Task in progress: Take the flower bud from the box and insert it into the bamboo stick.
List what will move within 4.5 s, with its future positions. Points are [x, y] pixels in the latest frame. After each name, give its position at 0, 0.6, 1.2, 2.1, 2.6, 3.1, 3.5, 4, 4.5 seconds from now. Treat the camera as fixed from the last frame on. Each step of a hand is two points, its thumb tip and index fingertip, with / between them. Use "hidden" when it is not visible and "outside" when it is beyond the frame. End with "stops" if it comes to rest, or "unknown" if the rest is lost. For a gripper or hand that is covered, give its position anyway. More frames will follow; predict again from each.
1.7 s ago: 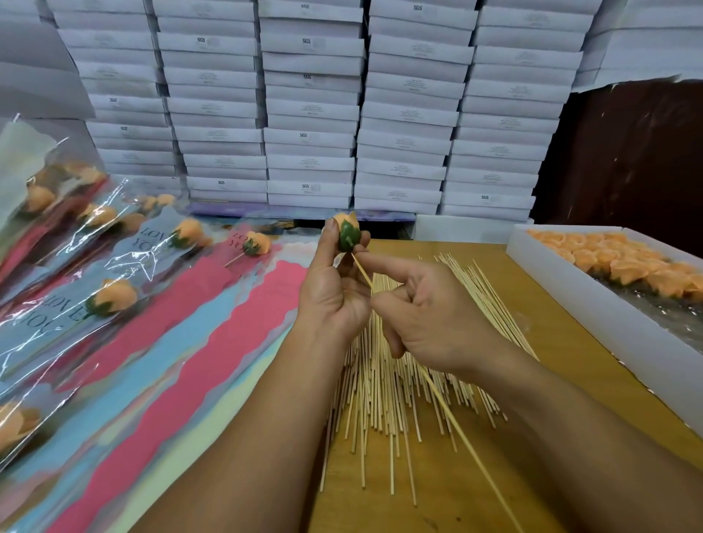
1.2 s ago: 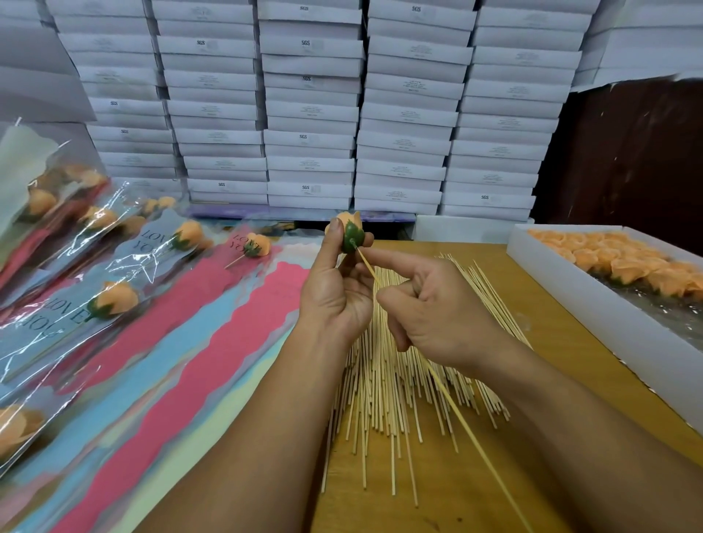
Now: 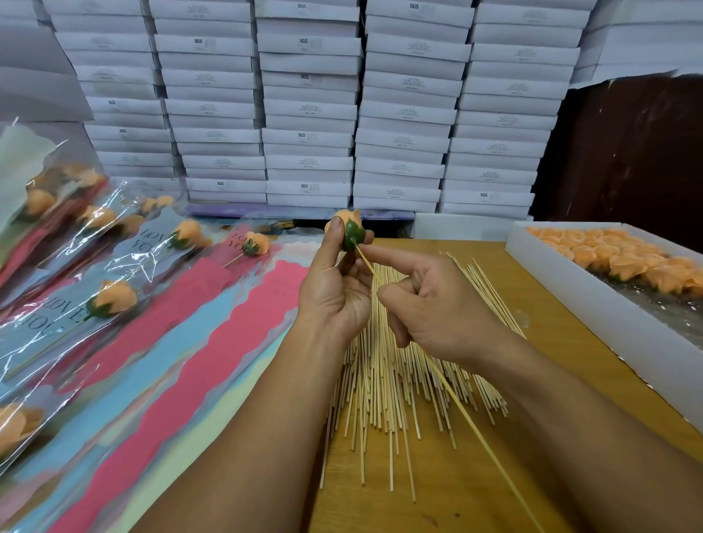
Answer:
orange rose bud: [348, 229] [349, 228] [352, 230] [362, 251] [375, 239] [369, 250] [376, 251] [374, 235] [365, 237]
bamboo stick: [443, 380] [443, 380] [437, 381] [451, 382] [454, 371] [461, 383] [450, 379] [446, 376] [472, 380]
pink and clear packaging bag: [196, 379] [196, 379] [196, 379] [196, 379] [196, 379] [196, 379] [299, 281] [325, 478] [406, 412]
left hand: [344, 222]/[358, 229] [347, 222]/[358, 226] [354, 227]/[356, 234] [345, 242]/[360, 256] [320, 270]/[324, 276] [290, 294]/[281, 300] [280, 295]/[286, 309] [379, 321]/[373, 317] [381, 284]/[349, 268]
right hand: [383, 290]/[356, 236] [384, 289]/[358, 236] [377, 284]/[349, 263] [386, 291]/[368, 287] [400, 279]/[384, 268] [394, 287]/[381, 280] [397, 291]/[391, 300] [392, 281]/[385, 293] [392, 283]/[390, 293]

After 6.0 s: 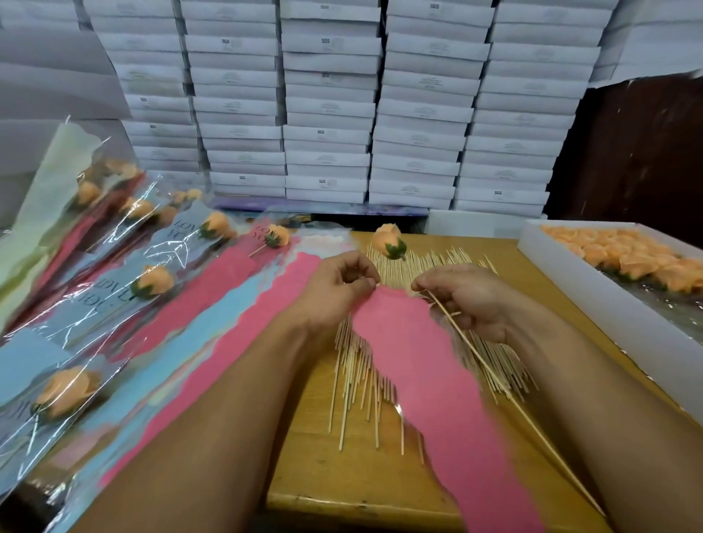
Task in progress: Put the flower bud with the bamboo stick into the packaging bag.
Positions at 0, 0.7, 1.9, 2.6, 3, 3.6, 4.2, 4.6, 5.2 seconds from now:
orange rose bud: [389, 241] [435, 170] [388, 206] [407, 252] [404, 267] hidden hidden hidden hidden
bamboo stick: [483, 365] [439, 261] [388, 260] hidden hidden hidden hidden hidden hidden
pink and clear packaging bag: [439, 401] [355, 392] [389, 372] [396, 401] [403, 396] [358, 393] [370, 367] [376, 352] [345, 299]
left hand: [370, 284]/[377, 283] [393, 303]/[397, 298] [390, 276]/[390, 271] [406, 297]/[407, 289] [397, 279]/[399, 275] [385, 263]/[386, 258] [404, 311]/[405, 323] [400, 338]/[406, 338] [352, 254]/[356, 258]
right hand: [417, 282]/[412, 293] [437, 198]/[432, 195] [386, 254]/[377, 262] [407, 243]/[401, 238] [396, 251]/[397, 255] [373, 260]/[380, 283] [445, 244]/[445, 250] [463, 222]/[475, 221] [341, 332]/[344, 344]

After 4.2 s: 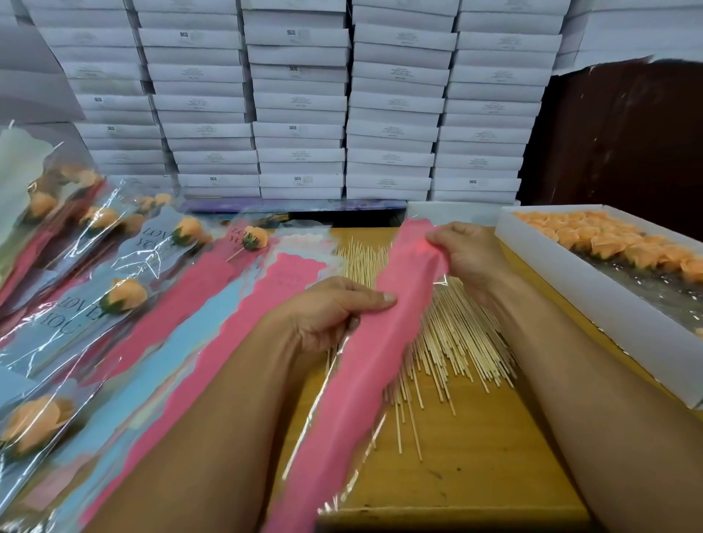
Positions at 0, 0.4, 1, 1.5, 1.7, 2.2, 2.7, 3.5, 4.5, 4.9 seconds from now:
pink and clear packaging bag: [362, 368] [368, 352] [332, 301] [352, 282] [330, 292] [87, 202] outside outside [102, 252] [102, 252]
left hand: [392, 307]/[393, 319] [389, 335]/[396, 335] [335, 252]/[339, 256] [354, 269]/[341, 290] [340, 288]/[331, 296] [85, 229]/[79, 178] outside [8, 287]/outside [282, 256]/[262, 241] [410, 277]/[395, 276]
right hand: [427, 237]/[428, 243] [444, 214]/[455, 211] [330, 334]/[334, 346] [338, 308]/[339, 317] [321, 316]/[325, 335] [328, 323]/[327, 334] [332, 319]/[332, 335] [334, 317]/[333, 335] [382, 264]/[376, 278] [427, 250]/[431, 261]

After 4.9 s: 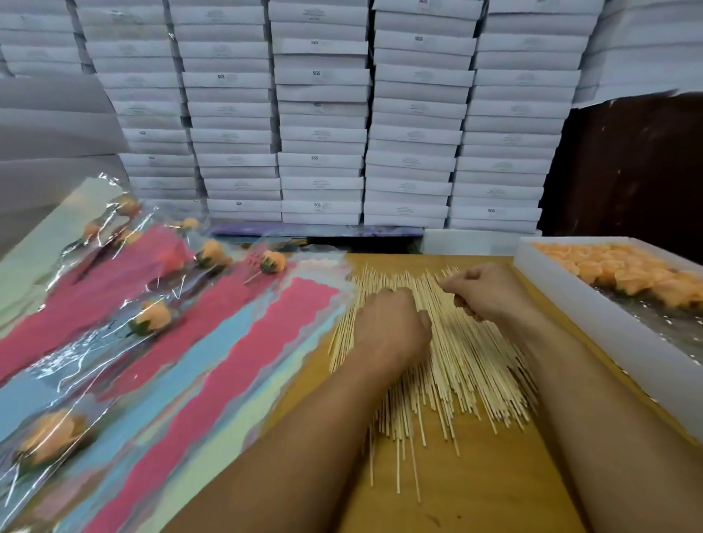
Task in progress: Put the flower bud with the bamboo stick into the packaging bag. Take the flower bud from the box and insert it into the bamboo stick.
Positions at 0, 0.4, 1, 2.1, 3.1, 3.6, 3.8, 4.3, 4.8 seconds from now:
orange rose bud: hidden hidden hidden [524, 246] [390, 286] [390, 287] [390, 286] [381, 277] [374, 273]
bamboo stick: hidden hidden hidden hidden hidden hidden [454, 380] [480, 400] [456, 398]
left hand: [419, 307]/[404, 305] [401, 307]/[392, 312] [403, 301]/[398, 304] [432, 300]/[417, 279] [394, 295]/[376, 254] [397, 292]/[378, 255] [397, 291]/[383, 251] [382, 280]/[381, 257] [367, 267]/[373, 266]
right hand: [438, 280]/[442, 291] [475, 297]/[501, 304] [624, 290]/[683, 275] [509, 253]/[523, 223] [419, 301]/[430, 298] [430, 302]/[429, 308] [428, 302]/[426, 304] [423, 317]/[403, 308] [396, 311]/[382, 293]

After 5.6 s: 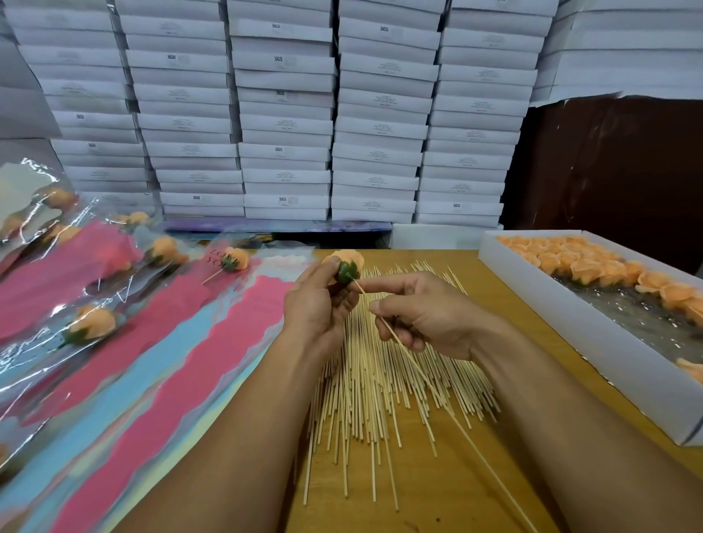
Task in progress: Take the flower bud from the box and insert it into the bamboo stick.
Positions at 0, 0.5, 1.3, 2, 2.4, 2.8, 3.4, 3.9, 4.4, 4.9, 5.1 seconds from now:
orange rose bud: [346, 266] [349, 216] [351, 216] [351, 216] [351, 217] [350, 218] [352, 217] [352, 239] [374, 251] [371, 265] [366, 268]
bamboo stick: [439, 398] [451, 368] [457, 371] [457, 371] [465, 372] [468, 373] [463, 374] [438, 389] [453, 394] [449, 405] [440, 402]
pink and clear packaging bag: [187, 381] [187, 381] [187, 381] [187, 381] [187, 381] [187, 381] [187, 381] [187, 381] [187, 381] [187, 381] [272, 302]
left hand: [338, 261]/[343, 260] [336, 214]/[343, 211] [338, 213]/[345, 210] [336, 213]/[344, 209] [338, 215]/[347, 212] [338, 214]/[344, 210] [342, 218]/[346, 210] [347, 237]/[344, 229] [292, 282]/[288, 289] [267, 314]/[259, 317] [265, 308]/[257, 320]
right hand: [370, 308]/[350, 281] [382, 280]/[352, 242] [387, 284]/[354, 243] [389, 283]/[356, 243] [389, 283]/[353, 245] [393, 282]/[356, 246] [389, 278]/[359, 246] [372, 294]/[354, 281] [388, 290]/[376, 290] [383, 303]/[374, 304] [381, 306]/[371, 310]

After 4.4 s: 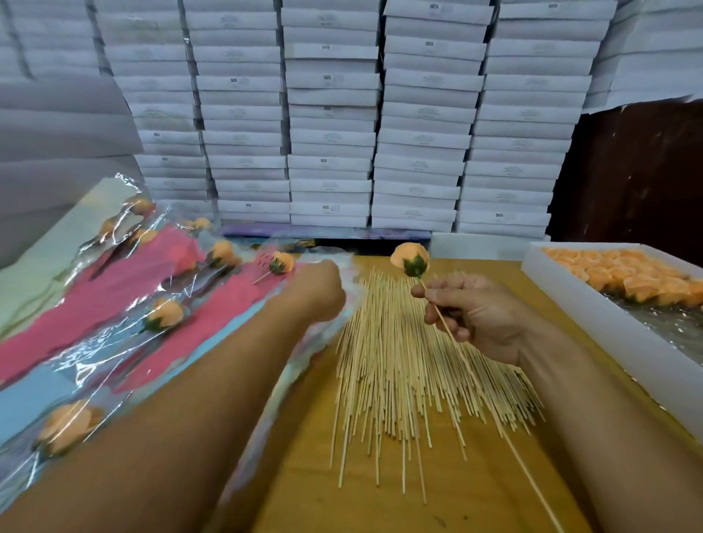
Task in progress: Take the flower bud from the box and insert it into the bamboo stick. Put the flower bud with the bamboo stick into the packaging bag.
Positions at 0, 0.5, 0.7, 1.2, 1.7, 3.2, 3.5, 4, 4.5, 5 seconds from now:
orange rose bud: [411, 259] [408, 272] [403, 275] [412, 263] [417, 269] [389, 290] [388, 293] [389, 289] [390, 290] [441, 202]
bamboo stick: [485, 402] [480, 413] [472, 409] [404, 411] [392, 410] [431, 410] [434, 414] [435, 417] [439, 416] [451, 289]
pink and clear packaging bag: [249, 362] [249, 362] [317, 303] [323, 442] [369, 433] [354, 384] [351, 391] [353, 404] [351, 409] [376, 399]
left hand: [333, 286]/[329, 292] [309, 314]/[301, 316] [307, 309]/[299, 319] [348, 326]/[353, 334] [387, 316]/[388, 326] [356, 287]/[359, 285] [357, 290]/[367, 290] [349, 292]/[358, 292] [351, 294]/[362, 300] [361, 312]/[373, 314]
right hand: [423, 298]/[412, 296] [418, 310]/[410, 310] [416, 313]/[407, 316] [402, 300]/[395, 309] [402, 308]/[393, 319] [400, 344]/[401, 351] [403, 348]/[402, 357] [401, 344]/[399, 354] [403, 345]/[402, 355] [437, 228]/[431, 237]

